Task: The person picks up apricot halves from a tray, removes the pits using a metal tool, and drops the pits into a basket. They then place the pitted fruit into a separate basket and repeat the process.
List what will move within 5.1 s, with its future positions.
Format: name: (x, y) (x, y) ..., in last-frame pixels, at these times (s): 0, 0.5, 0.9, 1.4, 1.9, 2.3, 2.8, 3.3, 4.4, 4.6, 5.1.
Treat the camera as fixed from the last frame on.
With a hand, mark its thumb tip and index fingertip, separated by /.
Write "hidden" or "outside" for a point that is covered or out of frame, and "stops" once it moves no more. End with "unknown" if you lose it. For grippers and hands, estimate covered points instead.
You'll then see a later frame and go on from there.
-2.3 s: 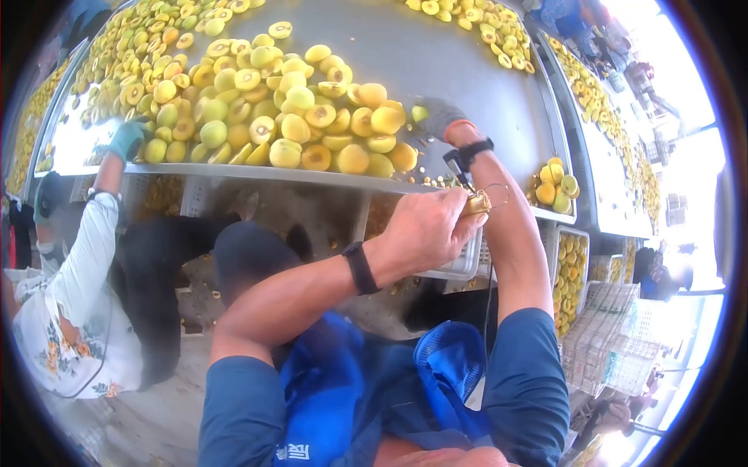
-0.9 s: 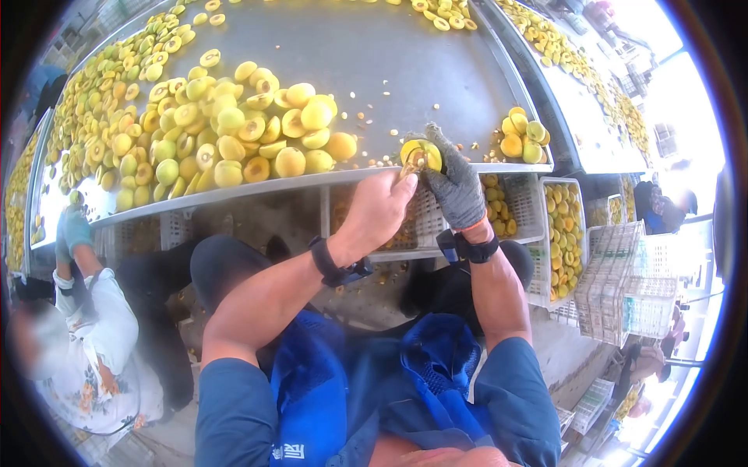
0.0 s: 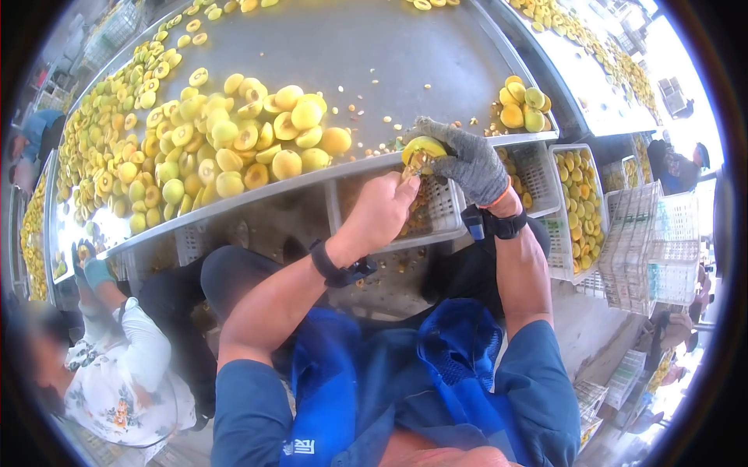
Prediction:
metal pitting tool with wooden handle: (410, 172) (414, 171) (417, 166) (419, 167) (422, 170) (423, 167) (423, 172) (423, 177) (403, 198) (390, 174) (408, 187)
greenish-yellow apricot half: (424, 149) (428, 148) (429, 146) (430, 146) (430, 150) (429, 146) (430, 151) (431, 158) (475, 158) (510, 173) hidden
left hand: (414, 177)/(410, 202) (418, 177)/(414, 200) (421, 175)/(422, 200) (423, 176)/(423, 200) (426, 177)/(425, 203) (425, 172)/(426, 202) (425, 178)/(423, 207) (426, 183)/(416, 212) (408, 203)/(385, 215) (403, 182)/(387, 195) (414, 200)/(403, 200)
right hand: (430, 163)/(423, 126) (433, 162)/(433, 121) (435, 162)/(433, 121) (433, 162)/(430, 121) (432, 161)/(429, 123) (431, 161)/(426, 127) (428, 163)/(427, 132) (438, 171)/(429, 132) (475, 166)/(469, 141) (522, 163)/(518, 142) (347, 142)/(335, 123)

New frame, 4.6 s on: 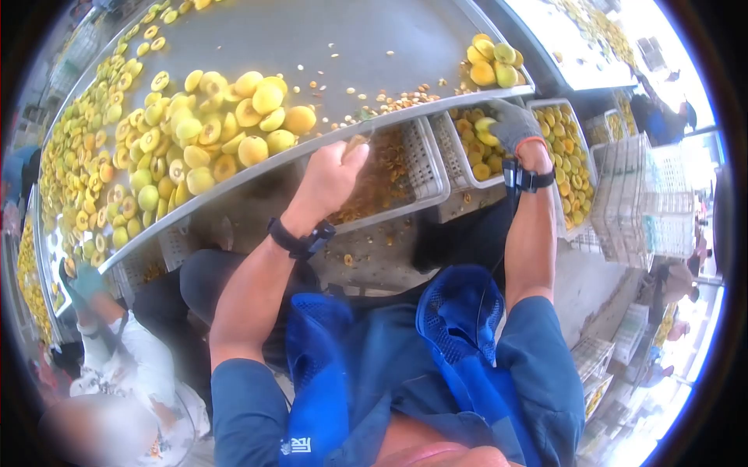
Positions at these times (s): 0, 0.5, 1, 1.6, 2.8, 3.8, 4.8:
metal pitting tool with wooden handle: (355, 144) (369, 152) (314, 143) (348, 137) (349, 130) (372, 157) (371, 159)
orange-yellow apricot half: (299, 119) (294, 121) (313, 88) (363, 96) (358, 108) (379, 123) (377, 119)
left hand: (369, 149)/(355, 166) (376, 164)/(366, 166) (319, 146)/(331, 170) (353, 140)/(344, 159) (355, 131)/(360, 162) (369, 143)/(371, 188) (364, 145)/(378, 184)
right hand: (498, 119)/(491, 98) (310, 118)/(297, 102) (335, 82)/(319, 71) (365, 112)/(363, 72) (364, 121)/(366, 76) (383, 132)/(370, 104) (378, 136)/(368, 106)

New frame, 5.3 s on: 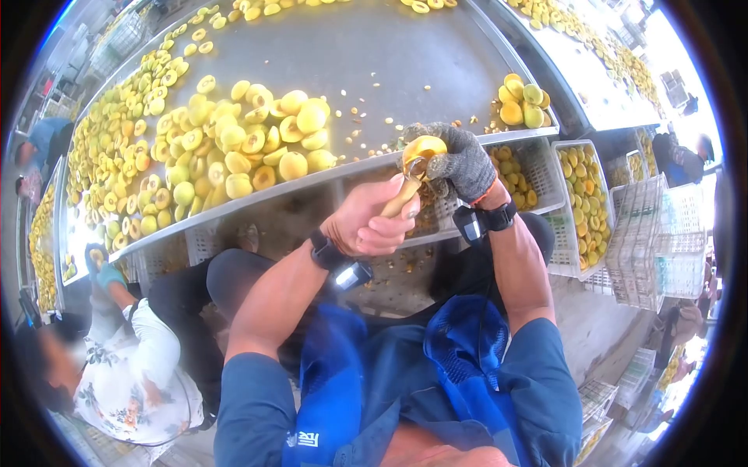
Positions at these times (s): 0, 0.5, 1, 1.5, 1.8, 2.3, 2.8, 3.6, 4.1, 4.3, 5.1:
metal pitting tool with wooden handle: (407, 190) (393, 181) (405, 180) (350, 156) (255, 130) (212, 137) (165, 136) (237, 109) (338, 128) (366, 130) (405, 151)
orange-yellow apricot half: (424, 151) (469, 147) hidden hidden hidden hidden hidden hidden hidden hidden hidden
orange apricot half: hidden hidden hidden hidden hidden hidden hidden (393, 78) (376, 130) (396, 126) (420, 131)
bunch of apricot halves: hidden hidden hidden (247, 139) (236, 143) (265, 148) (348, 134) (353, 126) stops
left hand: (400, 177)/(406, 213) (398, 183)/(382, 198) (414, 189)/(392, 196) (359, 170)/(339, 174) (266, 133)/(263, 141) (225, 127)/(228, 139) (181, 121)/(191, 138) (258, 108)/(263, 121) (359, 126)/(373, 133) (376, 132)/(388, 144) (410, 160)/(404, 162)
right hand: (424, 164)/(410, 135) (472, 141)/(468, 133) (502, 149)/(508, 133) (283, 120)/(274, 96) (210, 127)/(206, 100) (248, 126)/(243, 111) (315, 128)/(311, 104) (398, 94)/(399, 61) (390, 150)/(390, 108) (405, 148)/(404, 106) (421, 144)/(431, 109)

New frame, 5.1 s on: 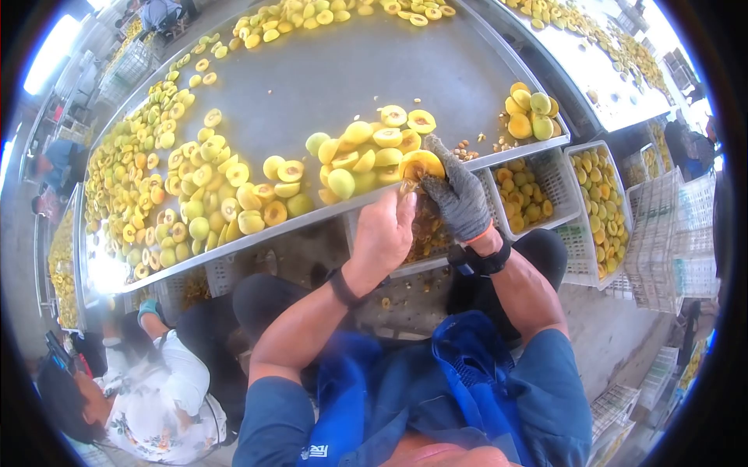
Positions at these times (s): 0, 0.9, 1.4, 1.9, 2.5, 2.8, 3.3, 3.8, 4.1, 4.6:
metal pitting tool with wooden handle: (407, 188) (417, 193) (420, 193) (418, 191) (419, 186) (418, 188) (422, 211) (430, 222) (428, 230) (413, 209)
orange apricot half: (421, 166) (428, 170) (430, 170) (428, 168) (427, 165) (424, 166) (432, 174) (436, 187) (435, 195) (512, 180)
left hand: (412, 198)/(406, 199) (423, 197)/(422, 217) (421, 197)/(423, 216) (420, 195)/(426, 216) (421, 189)/(432, 212) (423, 189)/(430, 212) (420, 196)/(430, 227) (428, 208)/(434, 239) (421, 215)/(429, 250) (415, 214)/(406, 234)
right hand: (423, 179)/(431, 140) (433, 179)/(432, 142) (437, 180)/(430, 146) (432, 181)/(433, 145) (433, 180)/(432, 145) (430, 178)/(430, 143) (438, 184)/(430, 152) (448, 197)/(430, 169) (449, 200)/(430, 174) (517, 183)/(516, 166)

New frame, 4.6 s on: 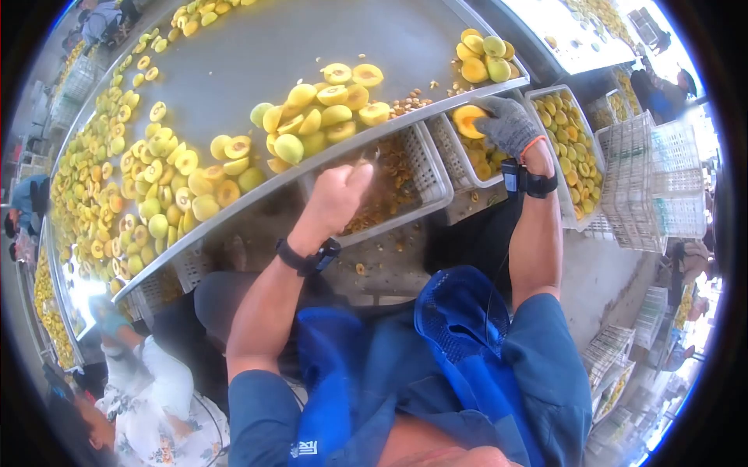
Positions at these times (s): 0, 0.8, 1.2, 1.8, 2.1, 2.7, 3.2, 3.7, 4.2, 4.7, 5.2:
metal pitting tool with wooden handle: (365, 162) (330, 161) (330, 153) (351, 137) (354, 134) (358, 135) (367, 139) (373, 166) (374, 167) (375, 166) (363, 170)
yellow apricot half: (367, 76) (359, 66) (358, 91) (361, 111) (363, 109) (362, 109) (370, 112) (378, 127) (384, 129) (402, 137) (453, 120)
left hand: (367, 167)/(362, 190) (339, 165)/(332, 188) (332, 157)/(339, 181) (356, 143)/(364, 168) (357, 137)/(365, 156) (357, 136)/(368, 160) (361, 136)/(380, 168) (372, 149)/(382, 184) (369, 154)/(383, 185) (380, 176)/(365, 186) (366, 179)/(345, 187)
right hand: (476, 123)/(472, 107) (350, 99)/(347, 82) (363, 100)/(353, 73) (367, 127)/(371, 90) (368, 123)/(371, 86) (371, 122)/(369, 84) (376, 122)/(370, 91) (384, 131)/(369, 106) (388, 138)/(372, 110) (410, 151)/(396, 120) (455, 123)/(453, 103)

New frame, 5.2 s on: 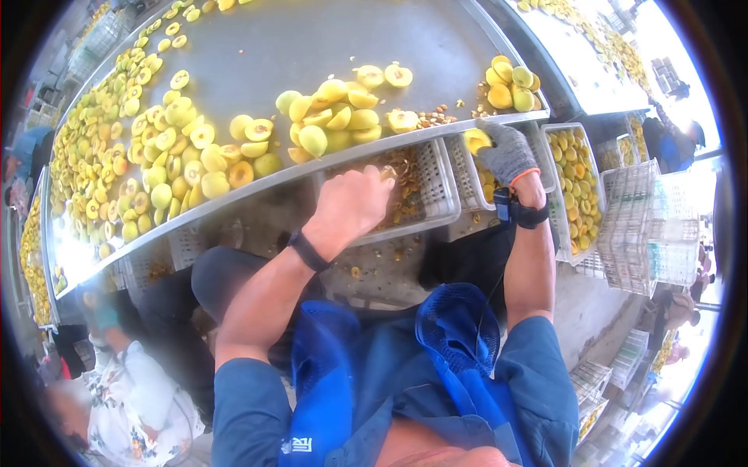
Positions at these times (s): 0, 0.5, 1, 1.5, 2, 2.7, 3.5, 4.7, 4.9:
metal pitting tool with wooden handle: (387, 174) (385, 159) (360, 146) (377, 140) (382, 138) (396, 144) (401, 169) (393, 177) (400, 175)
yellow apricot half: (397, 76) (397, 76) (397, 66) (392, 115) (392, 115) (403, 123) (410, 134) (502, 163) hidden
left hand: (389, 183)/(366, 188) (395, 170)/(373, 179) (366, 153)/(355, 166) (381, 146)/(378, 171) (385, 141)/(387, 162) (390, 147)/(401, 177) (399, 156)/(407, 189) (398, 187)/(376, 193) (408, 187)/(385, 191)
right hand: (479, 144)/(479, 125) (416, 79)/(418, 65) (395, 77)/(393, 62) (397, 128)/(396, 106) (396, 123)/(398, 95) (403, 130)/(399, 107) (414, 143)/(405, 122) (516, 133)/(518, 118) (442, 105)/(446, 89)

